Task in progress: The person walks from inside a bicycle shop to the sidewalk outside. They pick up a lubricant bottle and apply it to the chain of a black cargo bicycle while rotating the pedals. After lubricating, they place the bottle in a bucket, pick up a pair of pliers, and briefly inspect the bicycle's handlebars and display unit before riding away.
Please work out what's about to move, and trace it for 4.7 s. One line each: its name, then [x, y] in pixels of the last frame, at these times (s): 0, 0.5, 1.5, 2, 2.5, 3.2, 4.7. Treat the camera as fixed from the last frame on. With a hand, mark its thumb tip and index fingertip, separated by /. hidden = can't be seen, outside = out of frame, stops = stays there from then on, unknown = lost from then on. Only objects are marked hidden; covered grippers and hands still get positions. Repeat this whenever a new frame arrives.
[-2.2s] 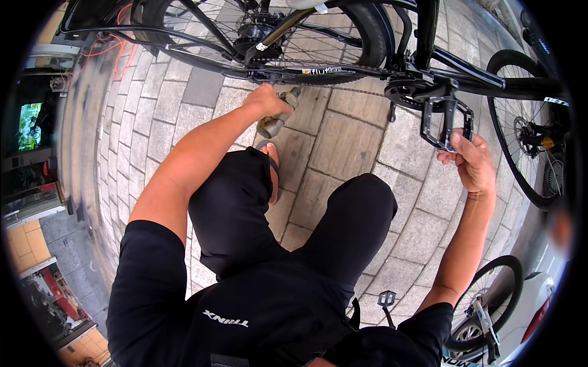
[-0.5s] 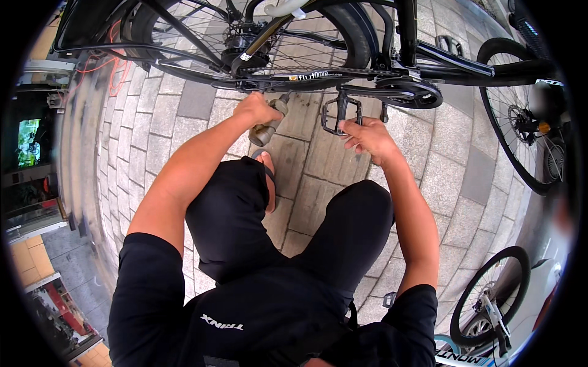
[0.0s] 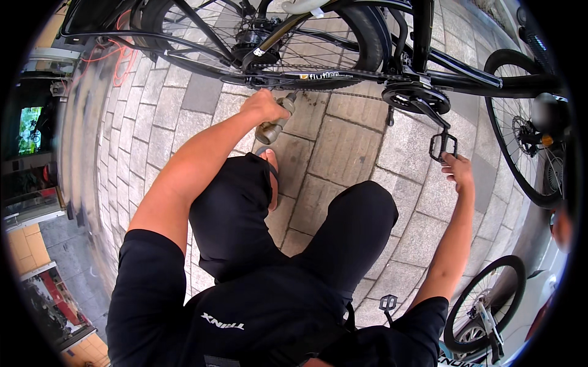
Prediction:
black bicycle pedal on crank arm: [443, 148] [427, 117] [473, 141] [365, 127] [475, 144] [422, 144] [365, 109]
right hand: [445, 154]/[445, 159] [437, 130]/[431, 135] [486, 153]/[478, 158] [362, 133]/[368, 141] [485, 154]/[482, 162] [421, 150]/[424, 155] [367, 121]/[370, 122]

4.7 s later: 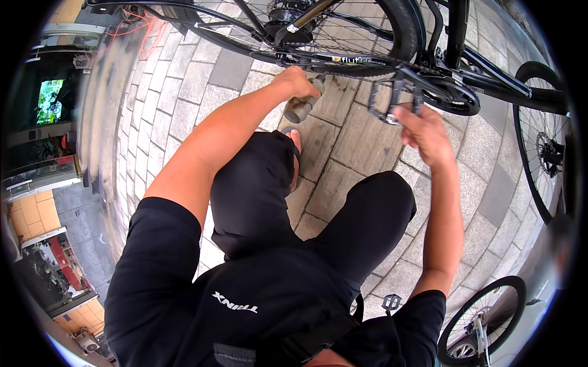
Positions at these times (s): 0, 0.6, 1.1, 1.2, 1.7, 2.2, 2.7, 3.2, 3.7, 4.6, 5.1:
black bicycle pedal on crank arm: [395, 99] [500, 153] [397, 120] [429, 136] [430, 103] [465, 150] [385, 100] [479, 149] [384, 110] [406, 124] [499, 146]
left hand: [318, 96]/[299, 89] [320, 96]/[300, 89] [318, 96]/[300, 89] [323, 94]/[304, 86] [319, 97]/[301, 89] [321, 96]/[304, 87] [318, 96]/[300, 89] [316, 97]/[300, 90] [319, 95]/[300, 87] [317, 93]/[299, 85] [305, 95]/[288, 101]
right hand: [396, 112]/[399, 113] [508, 164]/[505, 168] [398, 126]/[403, 132] [429, 140]/[432, 146] [438, 117]/[438, 128] [467, 156]/[469, 158] [385, 110]/[392, 114] [483, 157]/[484, 158] [383, 117]/[389, 121] [405, 129]/[412, 136] [509, 159]/[509, 163]

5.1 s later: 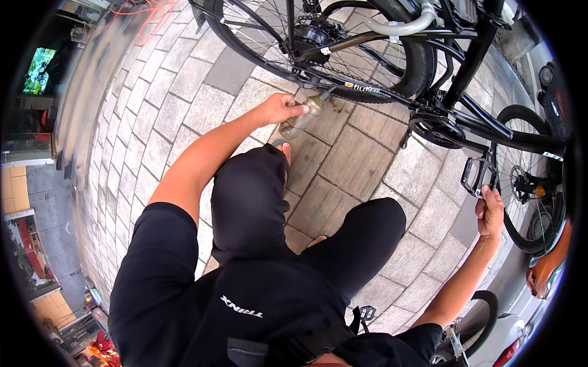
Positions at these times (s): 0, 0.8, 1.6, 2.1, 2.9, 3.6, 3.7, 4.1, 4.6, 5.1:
grimy lubricant bottle with nozzle: [304, 114] [204, 119] [130, 104] [102, 164] [97, 214] [79, 178] [74, 164] [71, 145] [73, 86] [78, 41]
black bicycle pedal on crank arm: [479, 176] [457, 182] [477, 180] [477, 180] [477, 180] [477, 180] [477, 180] hidden hidden hidden
left hand: [308, 111]/[289, 114] [190, 124]/[193, 135] [126, 118]/[130, 125] [111, 177]/[116, 183] [105, 220]/[111, 224] [87, 187]/[91, 191] [82, 175]/[85, 179] [76, 157]/[78, 160] [79, 96]/[81, 102] [83, 50]/[82, 52]
right hand: [486, 187]/[485, 191] [458, 190]/[461, 196] [439, 217]/[451, 220] [402, 247]/[402, 253] [371, 232]/[372, 240] [138, 76]/[156, 80] [132, 55]/[147, 59] [123, 24]/[130, 27] [164, 7]/[168, 10] outside/[160, 0]

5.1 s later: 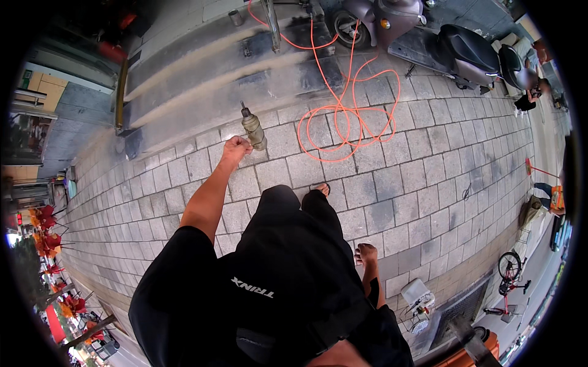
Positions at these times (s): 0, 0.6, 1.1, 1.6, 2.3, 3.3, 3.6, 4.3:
grimy lubricant bottle with nozzle: [254, 129] [293, 17] [280, 9] [278, 11] [281, 7] hidden hidden hidden
left hand: [249, 140]/[247, 144] [293, 29]/[292, 31] [280, 20]/[279, 22] [279, 19]/[278, 21] [295, 27]/[291, 32] [372, 143]/[367, 138] [415, 192]/[412, 183] [443, 296]/[446, 291]
right hand: [359, 245]/[357, 246] [361, 231]/[358, 230] [326, 256]/[329, 263] [338, 208]/[332, 214] [312, 200]/[306, 204] [316, 260]/[314, 256] [328, 282]/[326, 278] [386, 334]/[383, 331]

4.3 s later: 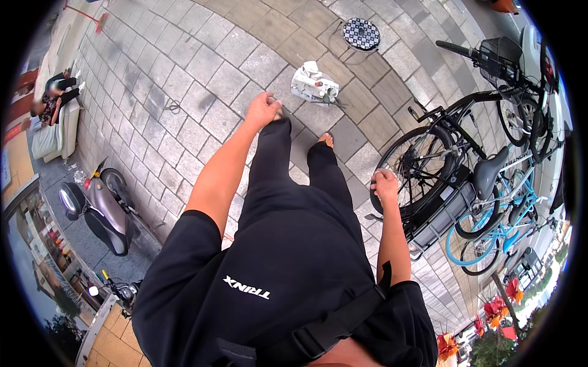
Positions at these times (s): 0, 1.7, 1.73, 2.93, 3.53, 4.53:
green-handled pliers: hidden hidden hidden [320, 95] [314, 79] [341, 103]
left hand: [279, 104]/[270, 94] [318, 105]/[319, 94] [318, 104]/[319, 94] [315, 90]/[310, 88] [310, 77]/[305, 76] [311, 99]/[340, 102]
right hand: [377, 172]/[376, 171] [337, 90]/[340, 99] [337, 89]/[340, 98] [385, 182]/[384, 187] [382, 165]/[380, 169] [355, 107]/[318, 98]

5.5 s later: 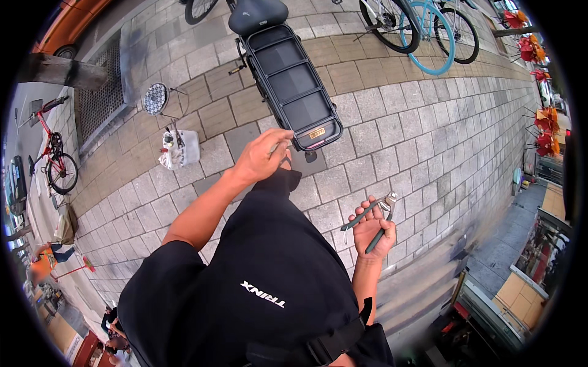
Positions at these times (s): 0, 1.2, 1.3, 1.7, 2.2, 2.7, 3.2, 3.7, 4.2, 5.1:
green-handled pliers: [375, 217] [347, 106] [338, 105] [314, 99] [306, 98] [305, 96] [333, 106] [364, 102] [352, 105] [264, 246]
left hand: [287, 149]/[293, 136] [288, 102]/[259, 102] [285, 103]/[256, 105] [287, 94]/[249, 107] [287, 98]/[244, 117] [287, 102]/[244, 120] [285, 101]/[250, 109] [304, 101]/[284, 98] [381, 136]/[380, 133] [287, 261]/[291, 250]
right hand: [387, 223]/[373, 198] [346, 113]/[351, 105] [337, 110]/[343, 103] [314, 103]/[317, 96] [305, 101]/[308, 95] [306, 98]/[308, 97] [331, 109]/[336, 110] [363, 107]/[359, 107] [354, 118]/[345, 119] [261, 250]/[258, 249]

